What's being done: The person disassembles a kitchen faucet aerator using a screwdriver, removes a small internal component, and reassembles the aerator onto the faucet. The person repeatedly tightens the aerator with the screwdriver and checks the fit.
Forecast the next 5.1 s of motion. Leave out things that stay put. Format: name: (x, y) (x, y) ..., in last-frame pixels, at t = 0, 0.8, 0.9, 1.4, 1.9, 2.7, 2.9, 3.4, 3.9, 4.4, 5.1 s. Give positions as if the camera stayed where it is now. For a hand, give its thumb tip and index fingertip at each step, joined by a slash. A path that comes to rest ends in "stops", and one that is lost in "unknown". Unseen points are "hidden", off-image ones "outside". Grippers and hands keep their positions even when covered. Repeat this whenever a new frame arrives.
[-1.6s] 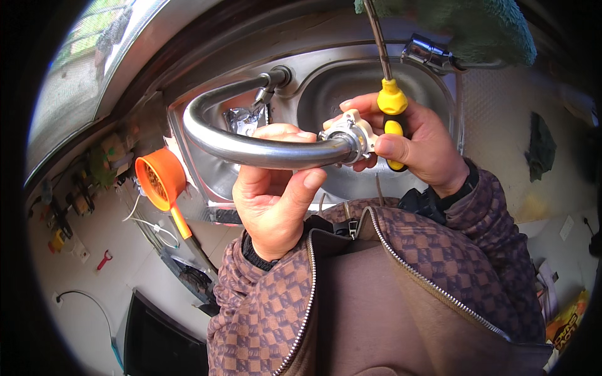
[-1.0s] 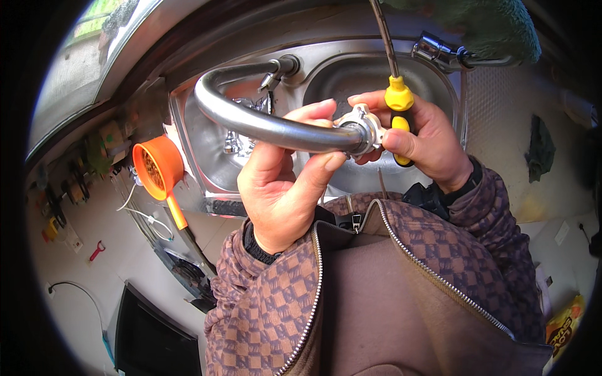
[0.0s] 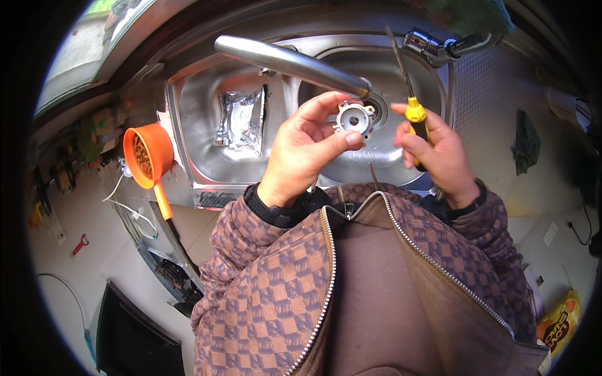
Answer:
yellow and black screwdriver: (415, 112) (420, 218) (421, 223) (427, 232) (430, 226) (434, 222) (434, 219) (434, 220) (425, 246) (419, 244) (425, 247)
round metal faucet aerator fitting: (354, 120) (324, 179) (324, 183) (323, 201) (326, 198) (326, 193) (329, 193) (322, 186) (311, 204) (305, 202) (300, 215)
left hand: (354, 135)/(349, 93) (308, 185)/(328, 142) (307, 191)/(328, 145) (315, 214)/(326, 163) (319, 210)/(327, 162) (317, 206)/(331, 157) (320, 206)/(330, 153) (312, 197)/(326, 148) (338, 220)/(322, 175) (334, 219)/(316, 180) (319, 233)/(305, 180)
right hand: (404, 143)/(394, 107) (440, 234)/(427, 209) (439, 238)/(426, 213) (441, 248)/(433, 222) (441, 243)/(439, 230) (440, 237)/(448, 219) (437, 241)/(442, 223) (439, 234)/(446, 220) (435, 270)/(424, 242) (425, 265)/(423, 236) (443, 268)/(426, 243)

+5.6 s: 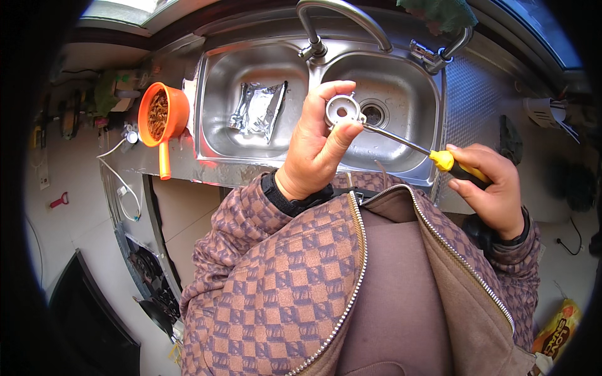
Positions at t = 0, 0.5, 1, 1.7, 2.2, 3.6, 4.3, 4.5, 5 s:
yellow and black screwdriver: (442, 160) (442, 169) (446, 166) (439, 169) (437, 171) (444, 165) (441, 157) (429, 164) (429, 164)
round metal faucet aerator fitting: (342, 112) (345, 116) (348, 118) (337, 120) (337, 122) (346, 127) (329, 114) stops
left hand: (357, 125)/(348, 84) (369, 142)/(350, 91) (372, 145)/(355, 87) (326, 119)/(351, 94) (310, 96)/(354, 98) (331, 104)/(359, 107) (305, 95)/(350, 101) (299, 88)/(349, 112) (316, 86)/(352, 112)
right hand: (453, 182)/(450, 149) (459, 191)/(452, 169) (456, 192)/(455, 160) (455, 192)/(440, 165) (455, 191)/(440, 166) (454, 177)/(450, 159) (459, 174)/(446, 159) (447, 180)/(435, 164) (449, 178)/(435, 164)

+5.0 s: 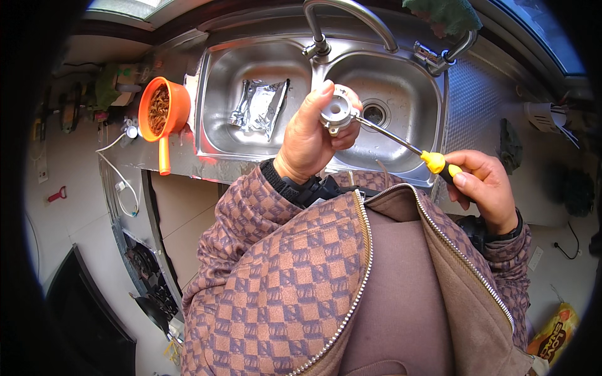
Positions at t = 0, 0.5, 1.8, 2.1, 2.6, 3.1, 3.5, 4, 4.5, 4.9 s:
yellow and black screwdriver: (434, 162) (433, 161) (440, 156) (440, 162) (440, 167) stops
round metal faucet aerator fitting: (336, 110) (335, 111) (340, 114) (340, 111) (339, 119) (344, 116) (345, 114) (342, 121) stops
left hand: (322, 81)/(358, 107) (320, 82)/(359, 110) (324, 81)/(362, 115) (319, 77)/(362, 114) (321, 87)/(363, 112) (316, 86)/(365, 105) (324, 88)/(363, 109) (320, 80)/(361, 116) (320, 80)/(371, 125) (329, 84)/(372, 124)
right hand: (453, 176)/(439, 162) (452, 176)/(438, 161) (451, 176)/(451, 155) (450, 182)/(454, 162) (444, 190)/(449, 163) (453, 182)/(451, 160) (456, 181)/(453, 158) (451, 187)/(450, 163) (459, 178)/(451, 163) (454, 182)/(447, 165)

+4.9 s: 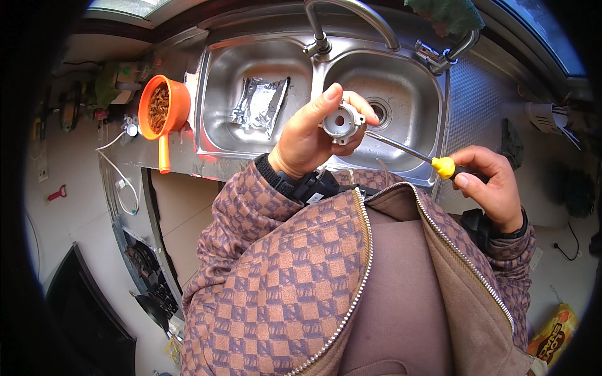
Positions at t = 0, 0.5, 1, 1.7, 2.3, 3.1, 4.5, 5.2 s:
yellow and black screwdriver: (443, 166) (442, 166) (438, 174) (435, 168) (433, 141) (443, 151) (442, 158) (441, 162)
round metal faucet aerator fitting: (340, 121) (344, 125) (340, 132) (335, 125) (334, 117) (337, 115) stops
left hand: (330, 81)/(374, 122) (342, 89)/(375, 125) (346, 102)/(365, 132) (339, 93)/(361, 125) (336, 86)/(356, 119) (340, 83)/(358, 115) (331, 98)/(357, 95) (334, 102)/(357, 104)
right hand: (456, 182)/(449, 165) (455, 181)/(447, 166) (447, 193)/(437, 173) (441, 186)/(439, 163) (446, 159)/(444, 130) (459, 166)/(446, 145) (458, 163)/(437, 157) (457, 167)/(435, 162)

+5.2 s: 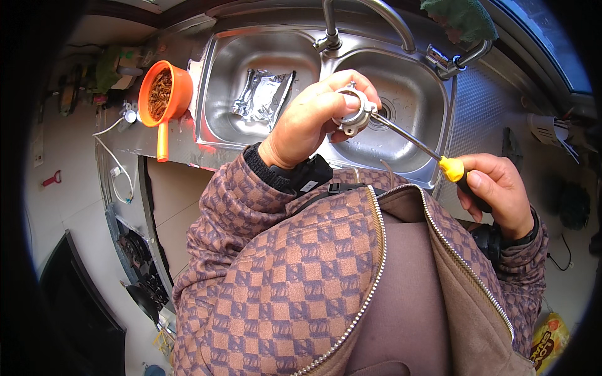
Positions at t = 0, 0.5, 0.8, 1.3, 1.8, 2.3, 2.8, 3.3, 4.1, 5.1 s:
yellow and black screwdriver: (451, 168) (456, 171) (457, 167) (458, 174) (454, 164) (455, 160) (436, 146) (453, 158) (467, 122) (428, 106)
round metal faucet aerator fitting: (352, 108) (356, 113) (353, 111) (358, 118) (356, 122) (357, 120) (358, 119) (356, 118) (376, 113) (406, 121)
left hand: (352, 99)/(375, 103) (359, 111)/(375, 112) (358, 105)/(373, 106) (364, 113)/(377, 116) (357, 119)/(370, 123) (361, 116)/(373, 120) (361, 115)/(368, 121) (354, 109)/(374, 117) (374, 114)/(386, 95) (405, 121)/(397, 113)
right hand: (468, 174)/(445, 168) (469, 185)/(453, 172) (473, 176)/(451, 170) (469, 181)/(450, 182) (459, 186)/(457, 165) (463, 176)/(463, 144) (453, 161)/(450, 132) (465, 175)/(452, 146) (456, 155)/(450, 133) (414, 128)/(409, 112)

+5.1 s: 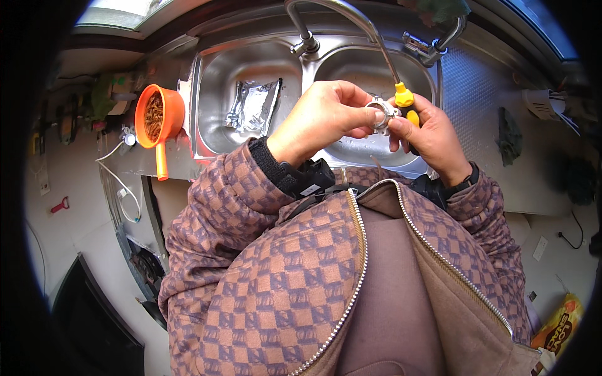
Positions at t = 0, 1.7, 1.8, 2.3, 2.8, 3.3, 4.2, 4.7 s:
yellow and black screwdriver: (403, 97) (409, 107) (410, 107) (406, 113) (404, 81) (392, 57) (396, 40) (384, 36)
round metal faucet aerator fitting: (381, 116) (400, 127) (401, 127) (402, 134) (392, 88) (375, 62) (379, 52) (370, 49)
left hand: (379, 116)/(373, 108) (404, 129)/(389, 141) (404, 129)/(388, 139) (403, 134)/(397, 127) (371, 72)/(373, 67) (360, 51)/(364, 39) (361, 56)/(359, 48) (348, 45)/(349, 31)
right hand: (389, 121)/(385, 106) (420, 110)/(399, 127) (419, 112)/(399, 126) (413, 120)/(397, 133) (408, 84)/(396, 92) (392, 61)/(375, 69) (393, 45)/(376, 59) (385, 41)/(369, 55)

